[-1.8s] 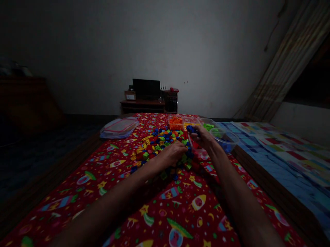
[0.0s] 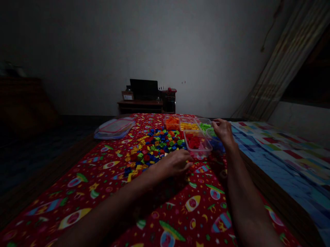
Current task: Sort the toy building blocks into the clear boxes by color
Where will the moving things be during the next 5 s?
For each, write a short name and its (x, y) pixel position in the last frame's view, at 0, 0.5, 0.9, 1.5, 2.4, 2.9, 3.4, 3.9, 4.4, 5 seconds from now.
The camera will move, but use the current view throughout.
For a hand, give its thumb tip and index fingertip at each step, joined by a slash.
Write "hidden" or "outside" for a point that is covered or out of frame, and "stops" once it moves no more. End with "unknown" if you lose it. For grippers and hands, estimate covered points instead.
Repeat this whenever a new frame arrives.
pile of mixed-color blocks: (156, 150) (156, 150) (156, 150) (156, 150) (156, 150) (156, 150) (140, 148) (148, 156) (158, 157) (158, 157)
left hand: (191, 164)/(193, 164) (181, 165)/(185, 164) (163, 148)/(168, 146) (158, 148)/(163, 144) (138, 134)/(141, 135) (135, 137)/(136, 134) (141, 137)/(143, 135) (154, 145)/(159, 137) (154, 144)/(158, 143) (159, 154)/(162, 149)
right hand: (213, 123)/(212, 122) (198, 123)/(195, 125) (183, 136)/(179, 139) (164, 152)/(163, 148) (173, 117)/(174, 119) unknown

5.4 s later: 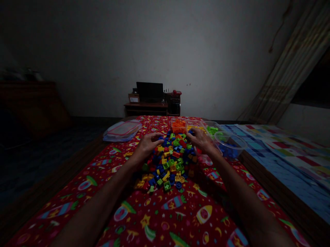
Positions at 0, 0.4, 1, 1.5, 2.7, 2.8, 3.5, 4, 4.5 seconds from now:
handful of blue blocks: (191, 132) (171, 143) (181, 139) (179, 142) (195, 129) (210, 126) hidden hidden hidden
left hand: (166, 141)/(164, 137) (166, 137)/(165, 142) (153, 150)/(153, 149) (159, 157)/(160, 154) (165, 143)/(163, 141) (159, 149)/(159, 146) (157, 156)/(158, 157) (164, 149)/(167, 145) (162, 151)/(165, 148)
right hand: (188, 135)/(188, 137) (170, 149)/(167, 141) (176, 141)/(175, 140) (177, 142)/(173, 142) (193, 132)/(190, 129) (207, 129)/(205, 126) (224, 128)/(226, 125) (186, 146)/(183, 148) (179, 151)/(175, 148)

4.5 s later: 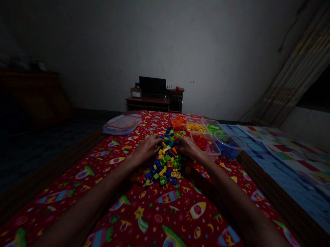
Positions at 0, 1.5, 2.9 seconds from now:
handful of blue blocks: (160, 140) (170, 138) hidden
left hand: (160, 146)/(164, 144) (169, 139)/(169, 132) (181, 170)/(187, 163)
right hand: (177, 147)/(174, 144) (173, 138)/(170, 137) (227, 127)/(230, 127)

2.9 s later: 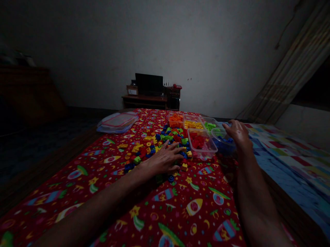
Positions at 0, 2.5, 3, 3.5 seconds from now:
left hand: (178, 167)/(184, 161) (154, 141)/(156, 143) stops
right hand: (223, 124)/(227, 124) (189, 127)/(184, 127) (189, 129)/(183, 126) (187, 124)/(186, 125)

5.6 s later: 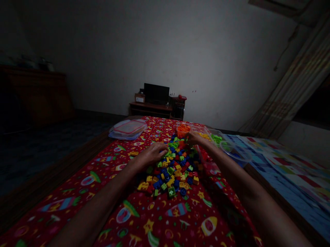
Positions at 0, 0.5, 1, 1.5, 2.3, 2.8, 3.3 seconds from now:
handful of green blocks: hidden (165, 140) (160, 138) (159, 139) (173, 141) (218, 129) hidden
left hand: (166, 151)/(168, 153) (172, 143)/(170, 140) (167, 142)/(162, 140) (166, 142)/(163, 140) (171, 141)/(169, 146) (169, 143)/(170, 143) (158, 141)/(161, 139)

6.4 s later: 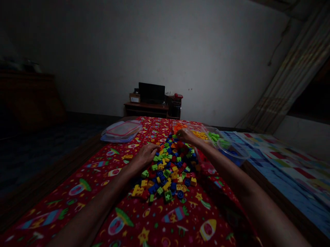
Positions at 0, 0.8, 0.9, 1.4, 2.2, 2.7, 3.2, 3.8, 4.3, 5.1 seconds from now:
handful of orange blocks: hidden (178, 145) (178, 145) (178, 145) (178, 145) (178, 145) (176, 145) (181, 144) (185, 136) (178, 138)
pile of mixed-color blocks: (168, 172) (168, 172) (168, 172) (168, 172) (165, 164) (170, 170) stops
left hand: (156, 149)/(161, 149) (157, 150)/(161, 149) (157, 149)/(161, 149) (164, 149)/(166, 146) (179, 178)/(185, 169) (165, 143)/(167, 141) (160, 150)/(164, 147) (170, 145)/(175, 140) (179, 143)/(182, 142) (179, 134)/(179, 135)

